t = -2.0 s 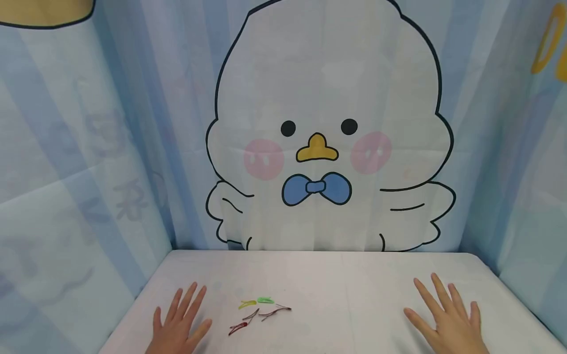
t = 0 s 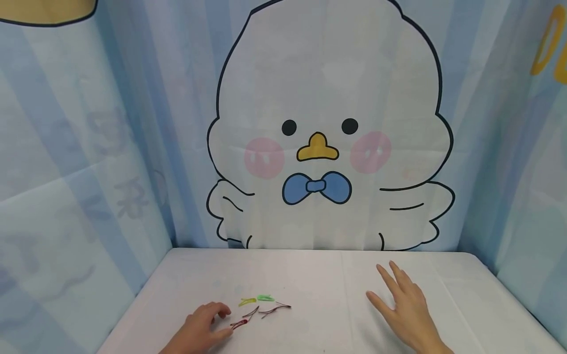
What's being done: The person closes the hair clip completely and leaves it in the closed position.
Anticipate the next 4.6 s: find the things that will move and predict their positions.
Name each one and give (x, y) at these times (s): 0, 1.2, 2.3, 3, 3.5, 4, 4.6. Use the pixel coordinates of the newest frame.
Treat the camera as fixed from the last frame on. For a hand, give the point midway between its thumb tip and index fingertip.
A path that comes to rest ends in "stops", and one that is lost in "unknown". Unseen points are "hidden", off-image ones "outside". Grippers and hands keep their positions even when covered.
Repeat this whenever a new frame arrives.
red snap hair clip: (239, 324) (238, 326) (252, 311) (278, 304) (290, 299) (300, 296) (305, 295)
left hand: (235, 321) (239, 325) (259, 310) (275, 300) (287, 296) (297, 293) (301, 291)
right hand: (372, 278) (347, 273) (340, 271) (339, 271) (330, 275) (323, 279) (319, 285)

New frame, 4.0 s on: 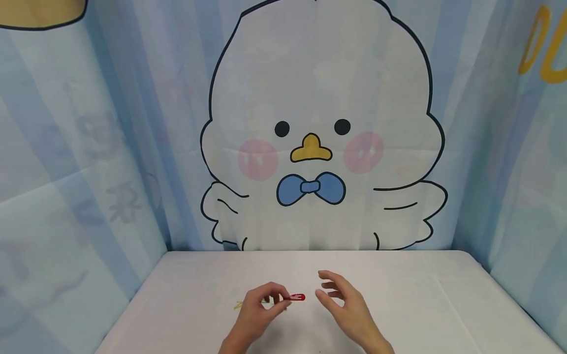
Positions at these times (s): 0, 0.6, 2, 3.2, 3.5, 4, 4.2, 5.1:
red snap hair clip: (295, 297) (299, 296) (304, 298) (305, 299) (306, 301) (307, 298) (310, 295) (325, 286)
left hand: (292, 295) (296, 293) (299, 290) (299, 295) (299, 295) (296, 290) (288, 285) (253, 284)
right hand: (318, 280) (314, 286) (312, 296) (311, 296) (309, 299) (312, 298) (315, 295) (330, 286)

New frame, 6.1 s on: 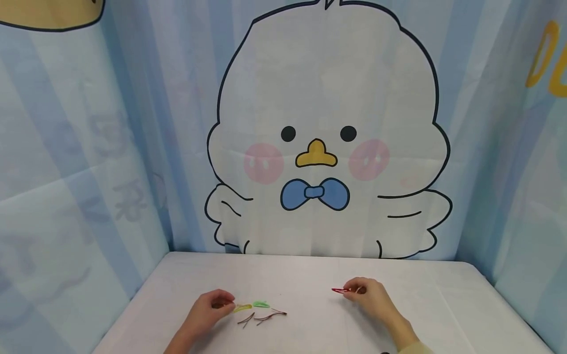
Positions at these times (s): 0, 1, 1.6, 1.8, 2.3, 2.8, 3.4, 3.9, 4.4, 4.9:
red snap hair clip: (341, 290) (351, 300) stops
yellow snap hair clip: (244, 308) (244, 307) (244, 308) (244, 305) (244, 302) (254, 296) (272, 297) (284, 294) (303, 294) (311, 291)
left hand: (236, 299) (239, 307) (238, 307) (238, 304) (237, 298) (250, 293) (267, 292) (278, 290) (294, 288) (301, 286)
right hand: (345, 291) (355, 298) (355, 293) (356, 290) (358, 288) (359, 284) (354, 277) (344, 273) (334, 274) (325, 282)

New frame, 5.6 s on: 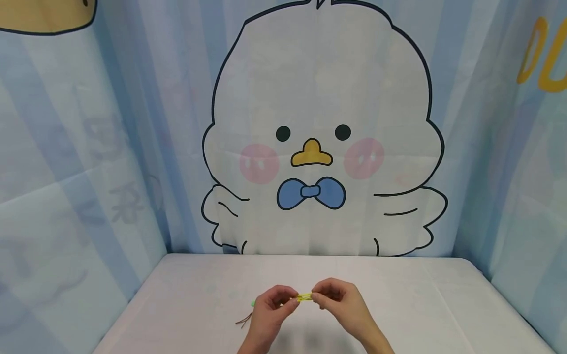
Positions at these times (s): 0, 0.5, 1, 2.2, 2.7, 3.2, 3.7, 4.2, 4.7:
yellow snap hair clip: (305, 297) (306, 302) (305, 304) (307, 305) (307, 305) (312, 298) (324, 296) (335, 292) (343, 295)
left hand: (300, 292) (301, 296) (300, 297) (301, 299) (300, 299) (285, 296) (262, 294) (248, 298) (240, 303)
right hand: (313, 291) (313, 295) (311, 297) (310, 304) (311, 303) (318, 298) (329, 295) (339, 292) (348, 295)

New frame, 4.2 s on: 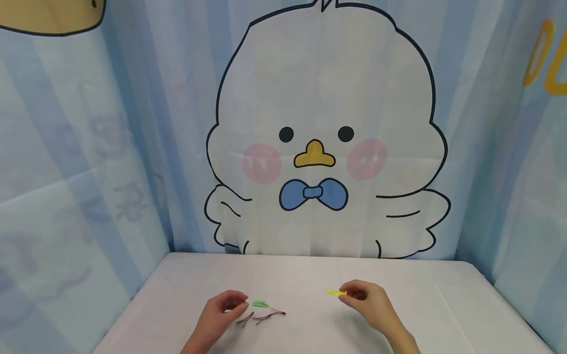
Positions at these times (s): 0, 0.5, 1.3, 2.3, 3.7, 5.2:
yellow snap hair clip: (337, 293) (344, 296) (352, 305) (352, 308) (358, 308) (358, 308)
dark red snap hair clip: (246, 319) (246, 319) (246, 319) (247, 318) (251, 299) (290, 300)
left hand: (250, 297) (242, 303) (240, 310) (243, 318) (247, 298) (284, 295)
right hand: (341, 293) (350, 296) (357, 304) (356, 305) (359, 284) (321, 289)

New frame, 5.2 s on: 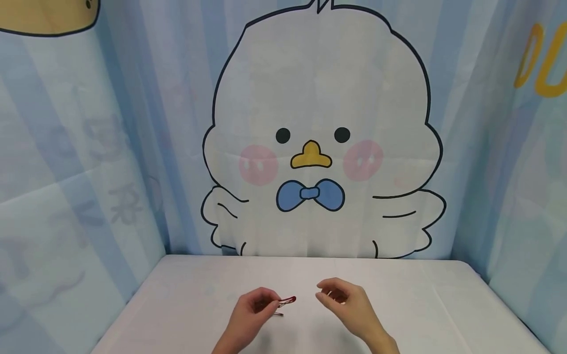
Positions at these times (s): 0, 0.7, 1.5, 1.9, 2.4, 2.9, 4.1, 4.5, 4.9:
dark red snap hair clip: (287, 301) (299, 308) (300, 306) (300, 305) (299, 307) (300, 307) (300, 304) (313, 297) (327, 296)
left hand: (281, 297) (293, 303) (294, 299) (296, 301) (295, 303) (296, 302) (292, 298) (275, 296) (260, 301)
right hand: (318, 290) (307, 297) (307, 303) (307, 301) (305, 304) (304, 302) (306, 304) (318, 298) (331, 297)

